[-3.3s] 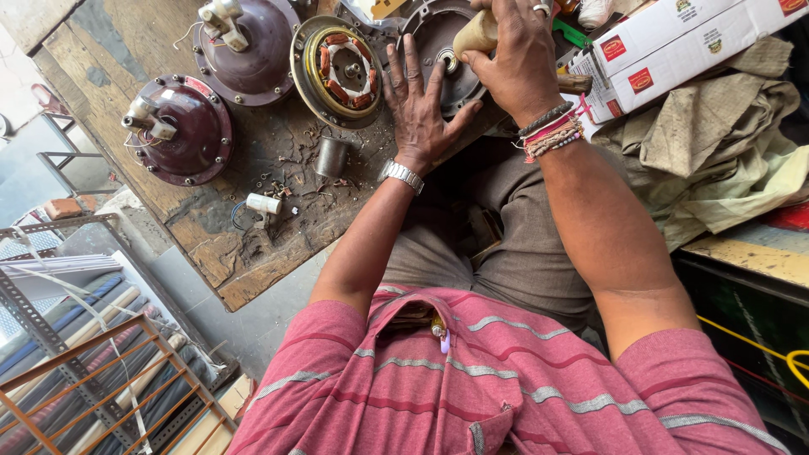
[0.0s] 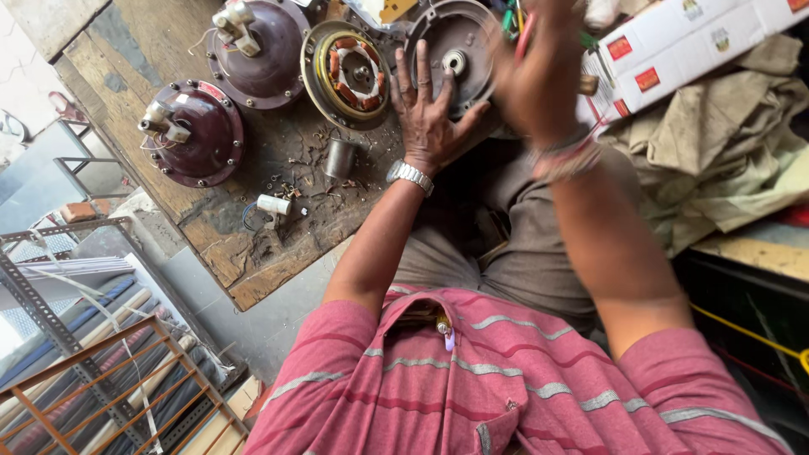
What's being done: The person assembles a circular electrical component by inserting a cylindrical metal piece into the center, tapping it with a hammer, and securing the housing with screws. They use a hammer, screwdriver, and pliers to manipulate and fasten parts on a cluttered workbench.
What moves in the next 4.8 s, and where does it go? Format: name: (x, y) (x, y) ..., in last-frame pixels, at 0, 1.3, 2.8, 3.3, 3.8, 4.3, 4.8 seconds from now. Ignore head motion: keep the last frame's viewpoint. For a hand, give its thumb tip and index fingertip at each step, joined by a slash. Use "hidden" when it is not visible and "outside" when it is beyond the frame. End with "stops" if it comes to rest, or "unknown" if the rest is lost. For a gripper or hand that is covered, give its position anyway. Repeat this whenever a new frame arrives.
cream motor housing half with copper stator: (346, 73) (346, 73) (350, 78) (320, 73) (396, 84) (429, 85) (439, 86)
cream motor cover with grey interior: (455, 57) (468, 72) (441, 68) (533, 22) (478, 79) (459, 83) (467, 81)
crumpled khaki cloth: (714, 133) (730, 122) (710, 127) stops
left hand: (478, 107)/(447, 68) (655, 156)/(655, 148) (335, 57)/(355, 50) (312, 55)/(344, 40) (371, 55)/(403, 41) (396, 68)/(421, 53) (399, 69)/(419, 60)
right hand: (502, 33)/outside (454, 251)/(452, 249) (463, 93)/(482, 74) (544, 51)/outside (520, 41)/(479, 28) (478, 67)/(461, 21) (493, 75)/(467, 17)

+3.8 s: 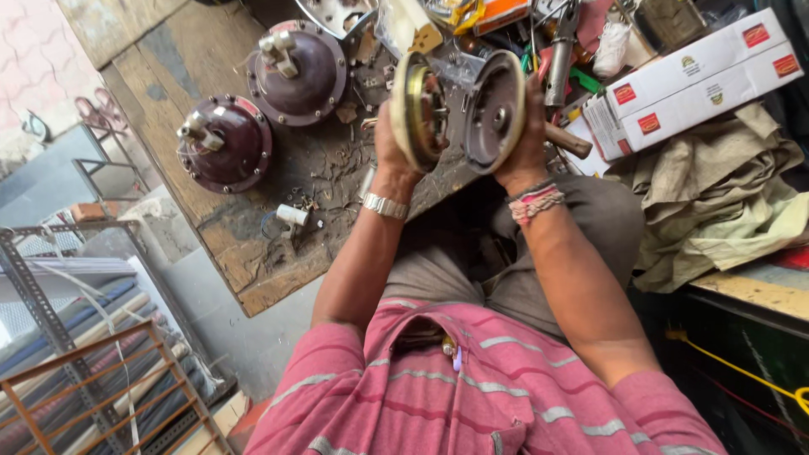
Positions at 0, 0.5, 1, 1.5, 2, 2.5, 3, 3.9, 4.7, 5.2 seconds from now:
cream motor housing half with copper stator: (417, 111) (447, 114) (456, 116) (457, 115) (460, 120) (449, 125) hidden hidden hidden hidden
cream motor cover with grey interior: (494, 112) (478, 114) (485, 113) (490, 111) (486, 115) (472, 121) (448, 123) (433, 121) (432, 124) (425, 125)
wooden-handled hammer: (564, 139) (564, 139) (564, 139) (564, 139) (564, 139) (564, 139) (525, 121) (473, 134) (474, 135) (482, 130)
left hand: (396, 84)/(426, 74) (417, 97)/(441, 86) (420, 98)/(439, 92) (425, 97)/(448, 93) (429, 101)/(448, 96) (426, 108)/(457, 99) (454, 117)/(489, 109) (434, 111)/(469, 98) (443, 105)/(457, 89) (421, 110)/(459, 96)
right hand: (535, 82)/(497, 68) (496, 101)/(481, 60) (509, 110)/(488, 58) (513, 104)/(491, 59) (506, 119)/(490, 60) (477, 129)/(479, 62) (546, 127)/(565, 97) (490, 175)/(505, 124) (487, 172)/(500, 117) (498, 168)/(513, 110)

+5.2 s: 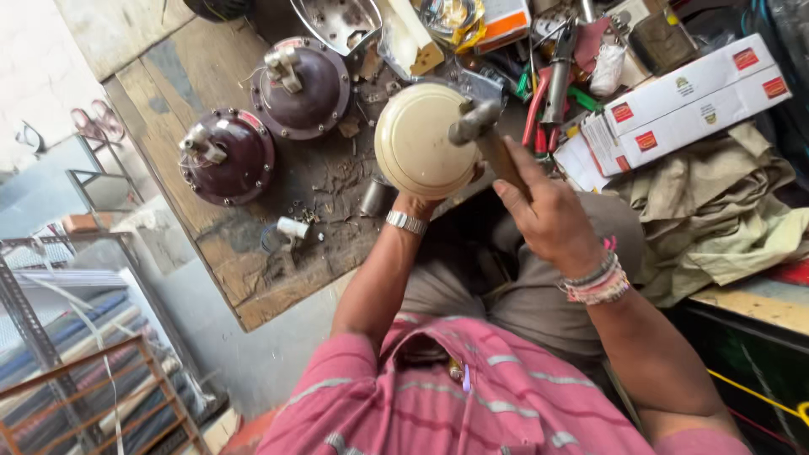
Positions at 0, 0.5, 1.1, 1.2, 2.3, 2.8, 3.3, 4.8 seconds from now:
cream motor housing half with copper stator: hidden hidden hidden hidden (446, 140) (462, 151) (453, 151) (453, 151)
wooden-handled hammer: (490, 147) (579, 148) (476, 149) (485, 146) (581, 90) (525, 81) (520, 75) (559, 111)
left hand: (422, 126)/(460, 112) (420, 123)/(466, 106) (442, 126)/(466, 106) (440, 130)/(466, 111) (430, 120)/(427, 100) (469, 140)/(444, 98) (367, 157)/(361, 140) (300, 215)/(300, 209)
right hand: (500, 183)/(515, 127) (544, 209)/(578, 157) (491, 187)/(506, 136) (500, 190)/(513, 138) (560, 121)/(590, 84) (533, 102)/(539, 78) (536, 109)/(532, 92) (502, 131)/(494, 117)

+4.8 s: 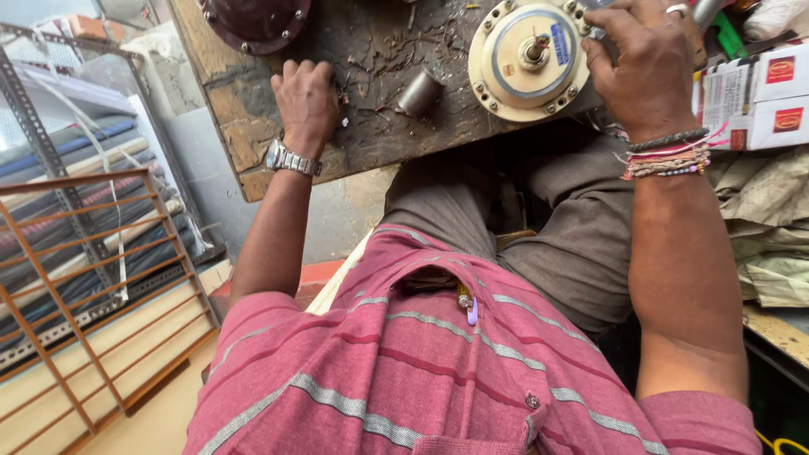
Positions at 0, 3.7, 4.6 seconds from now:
left hand: (324, 85)/(326, 78) (563, 8)/(554, 25) (553, 11)/outside

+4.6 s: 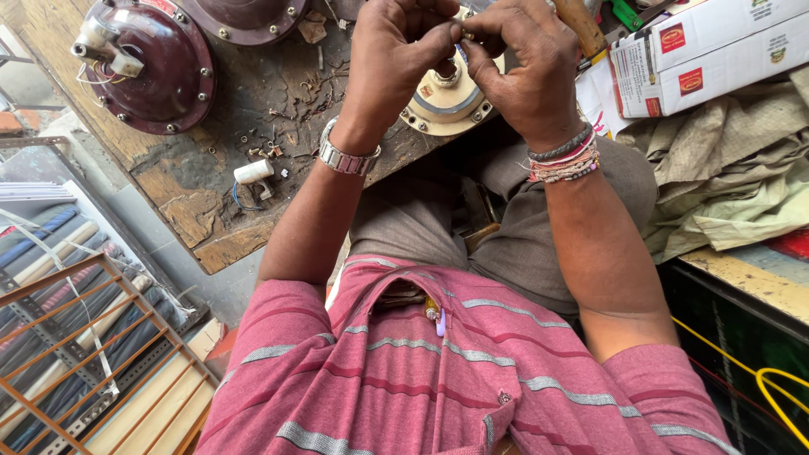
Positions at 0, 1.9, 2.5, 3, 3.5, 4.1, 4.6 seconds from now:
cream motor housing half with copper stator: (445, 86) (436, 68) stops
green-handled screwdriver: hidden hidden (548, 22) (521, 50) (482, 89) (482, 87) (514, 67)
left hand: (454, 27)/(454, 10) (449, 72)/(429, 9) (452, 79)/(433, 14) (452, 75)/(432, 12) (453, 67)/(429, 11) (447, 61)/(431, 12) (449, 70)/(432, 15)

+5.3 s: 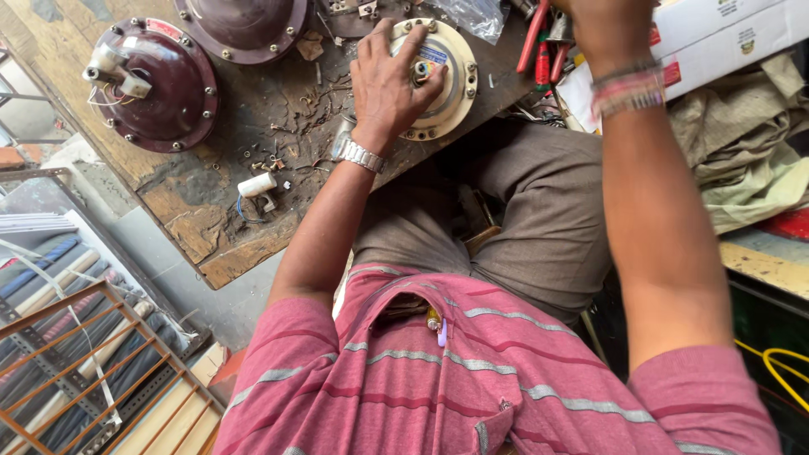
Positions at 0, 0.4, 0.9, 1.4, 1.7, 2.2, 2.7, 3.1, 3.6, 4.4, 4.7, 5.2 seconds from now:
left hand: (440, 72)/(421, 25) (436, 73)/(418, 28) (436, 71)/(415, 25) (443, 69)/(412, 24) (445, 70)/(413, 24) (445, 69)/(414, 23) (444, 69)/(413, 24) (444, 69)/(413, 24) (441, 70)/(411, 23) (438, 71)/(410, 24) (441, 74)/(411, 29) (377, 112)/(358, 55)

